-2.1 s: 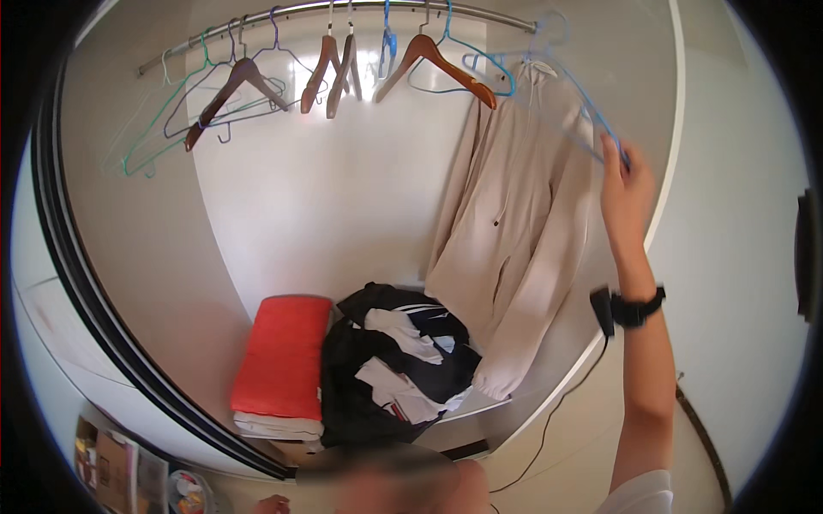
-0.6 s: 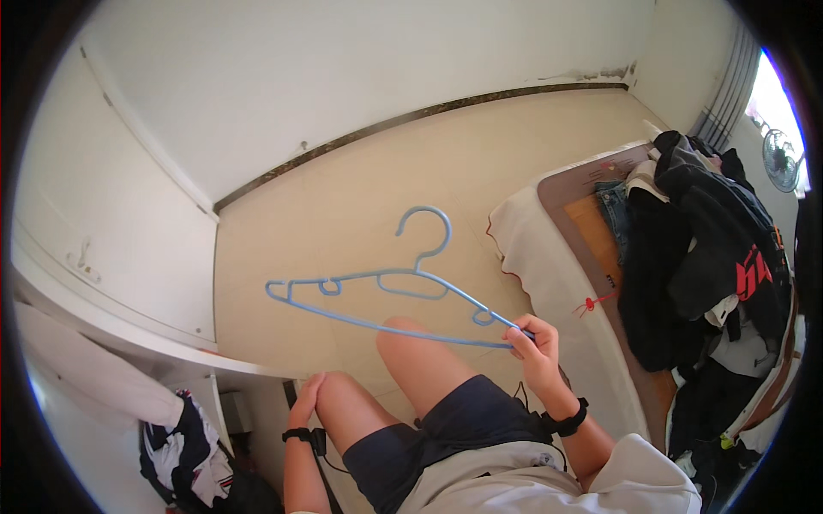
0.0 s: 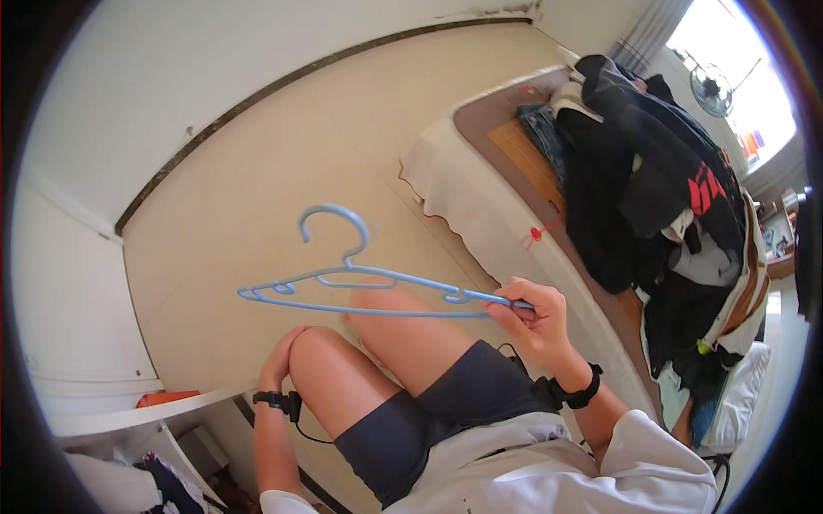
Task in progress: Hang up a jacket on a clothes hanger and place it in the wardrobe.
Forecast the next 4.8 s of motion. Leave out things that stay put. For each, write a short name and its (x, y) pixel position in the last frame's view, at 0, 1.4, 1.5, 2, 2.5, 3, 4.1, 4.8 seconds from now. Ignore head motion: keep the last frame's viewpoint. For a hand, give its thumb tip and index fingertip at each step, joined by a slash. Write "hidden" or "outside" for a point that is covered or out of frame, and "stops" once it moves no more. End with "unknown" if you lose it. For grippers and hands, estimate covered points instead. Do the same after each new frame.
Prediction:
light blue plastic hanger: (360, 283) (605, 238) (619, 245) (632, 274) (661, 342) (666, 387) (654, 430) (665, 410)
white and brown jacket: (746, 283) (746, 283) (746, 283) (746, 283) (746, 283) (746, 283) (766, 333) (770, 329)
left hand: (296, 327)/(312, 330) (325, 338)/(325, 333) (340, 319)/(340, 315) (399, 323)/(411, 294) (458, 324)/(469, 305) (623, 266)/(621, 261) (735, 294)/(733, 289) (671, 298)/(665, 297)
right hand: (495, 305)/(495, 304) (626, 330)/(620, 327) (633, 335)/(628, 332) (637, 362)/(632, 359) (639, 414)/(637, 411) (616, 438)/(619, 436) (598, 466)/(608, 462) (607, 449)/(619, 446)

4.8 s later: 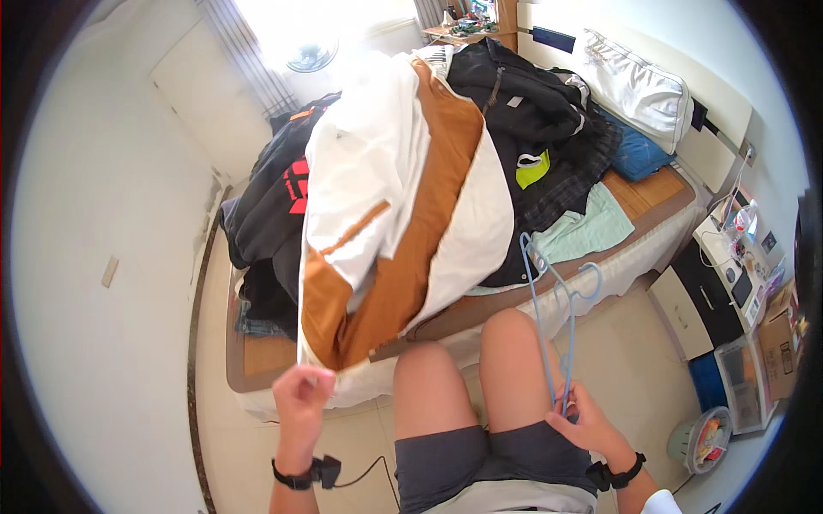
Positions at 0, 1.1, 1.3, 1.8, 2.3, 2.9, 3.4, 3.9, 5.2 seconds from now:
light blue plastic hanger: (559, 308) (515, 302) (483, 299) (489, 256) (564, 147) hidden hidden hidden (721, 84)
white and brown jacket: (399, 206) (383, 384) (390, 357) (418, 344) (444, 317) (465, 221) (384, 212) (469, 167) (428, 269)
left hand: (332, 375)/(330, 380) (405, 454)/(349, 415) (459, 461)/(440, 425) (474, 466)/(460, 433) (475, 415)/(469, 383) (449, 357)/(439, 334) (155, 257)/(152, 242) unknown
right hand: (547, 419)/(559, 397) (492, 406)/(486, 410) (474, 404)/(472, 410) (492, 377)/(484, 366) (508, 268)/(485, 251) outside outside outside (665, 95)/(650, 97)

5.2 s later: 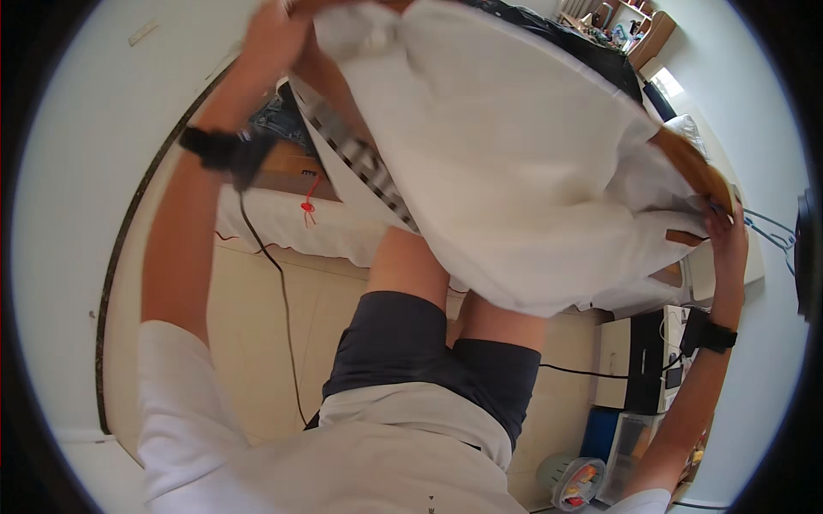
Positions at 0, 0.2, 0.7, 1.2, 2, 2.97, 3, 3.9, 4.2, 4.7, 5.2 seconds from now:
light blue plastic hanger: (769, 231) (775, 217) (662, 209) (610, 162) (529, 198) (480, 181) (480, 181) (448, 200) (423, 187) (433, 197) (449, 200)
white and brown jacket: (514, 161) (510, 142) (467, 225) (464, 223) (475, 226) (460, 223) (460, 224) (451, 230) (450, 227) (447, 236) (444, 237)
left hand: (310, 12)/(310, 6) outside (413, 112)/(389, 108) (417, 142)/(398, 145) (417, 137)/(410, 126) (415, 172)/(421, 140) (414, 173)/(419, 142) (382, 198)/(385, 190) (376, 190)/(377, 180) (374, 193)/(373, 187) (389, 203)/(389, 190)
right hand: (734, 201)/(722, 193) (741, 206)/(727, 207) (652, 253)/(653, 267) (639, 249)/(621, 260) (574, 247)/(547, 268) (530, 220)/(517, 250) (529, 220)/(517, 251) (549, 221)/(516, 227) (556, 231)/(537, 225) (557, 271)/(570, 262) (564, 280)/(565, 285)

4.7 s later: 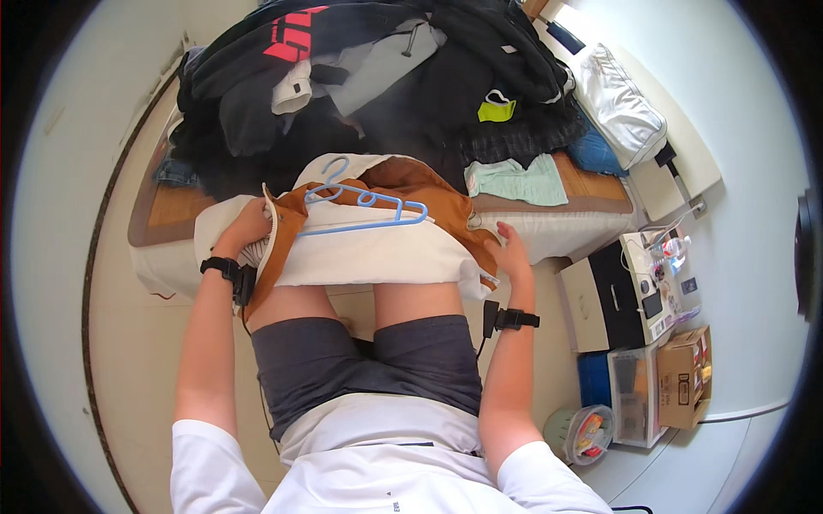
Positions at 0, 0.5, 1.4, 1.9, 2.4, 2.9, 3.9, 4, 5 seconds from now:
light blue plastic hanger: (334, 203) (347, 201) (327, 199) (325, 200) (334, 205) (347, 176) (332, 163) (332, 163) outside
white and brown jacket: (360, 238) (353, 241) (358, 236) (351, 229) (337, 233) (346, 233) (356, 243) (356, 243) (351, 162)
left hand: (274, 218)/(273, 212) (289, 224)/(287, 210) (285, 222)/(282, 205) (287, 221)/(283, 205) (293, 222)/(285, 204) (274, 201)/(264, 197) (318, 248)/(297, 232) (318, 249)/(298, 230) (223, 114)/(180, 103)
right hand: (487, 237)/(500, 224) (496, 245)/(500, 250) (326, 218)/(352, 232) (367, 242)/(374, 221) (366, 263)/(387, 220) (359, 221)/(376, 235) (325, 299)/(316, 289) (326, 300)/(317, 291) (456, 220)/(471, 187)

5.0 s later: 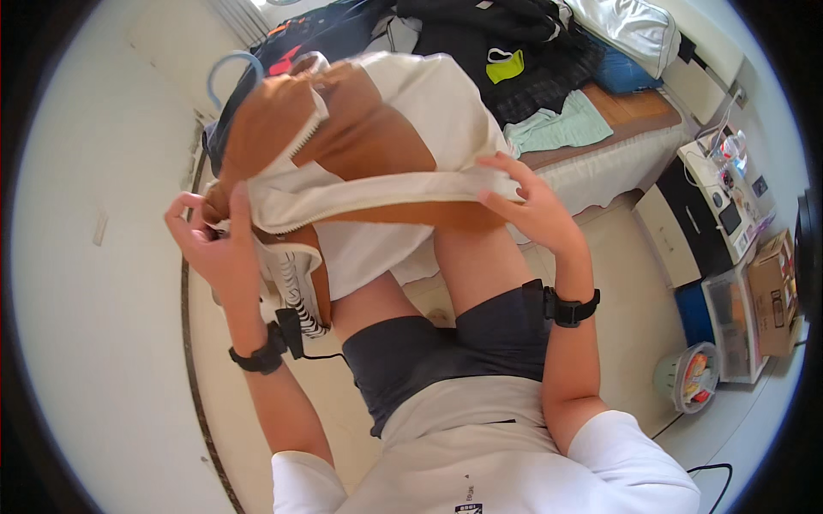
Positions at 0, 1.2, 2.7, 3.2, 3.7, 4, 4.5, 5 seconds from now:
light blue plastic hanger: (231, 71) hidden (303, 152) stops
white and brown jacket: (366, 180) (411, 176) (373, 230) (359, 227) (350, 221) (364, 206) (372, 211) (371, 212)
left hand: (243, 187)/(204, 194) (241, 80)/(211, 85) (459, 374)/(450, 340) (421, 318)/(417, 312) (363, 259)/(357, 255) (365, 238)/(365, 225) (438, 254)/(425, 239) (448, 253)/(442, 244)
right hand: (491, 194)/(499, 156) (550, 160)/(551, 166) (478, 195)/(467, 192) (468, 216)/(457, 194) (457, 201)/(453, 181) (453, 217)/(451, 204) (454, 233)/(448, 223) (465, 221)/(456, 221)

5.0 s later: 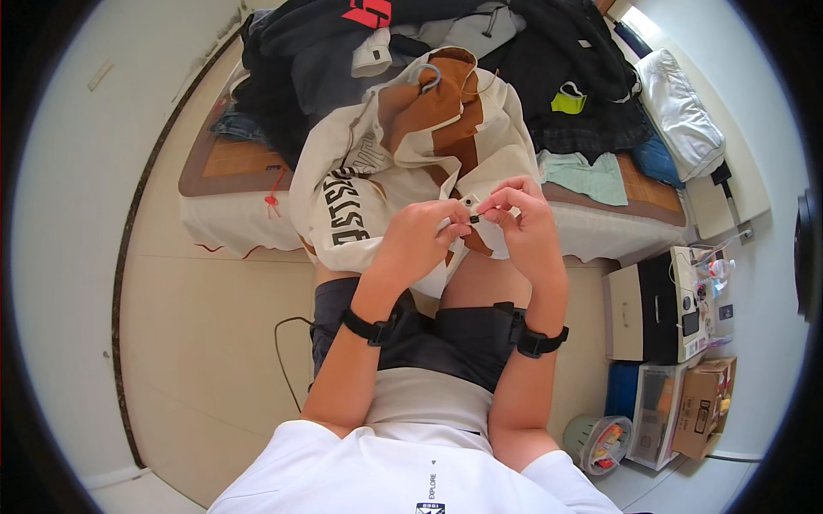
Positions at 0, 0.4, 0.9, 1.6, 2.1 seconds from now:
left hand: (465, 229)/(463, 220) (461, 218)/(458, 209) (448, 237)/(442, 214) (444, 230)/(446, 220) (443, 234)/(449, 223)
right hand: (494, 209)/(487, 205) (480, 221)/(477, 207) (480, 213)/(479, 207) (476, 230)/(471, 220) (476, 232)/(469, 223)

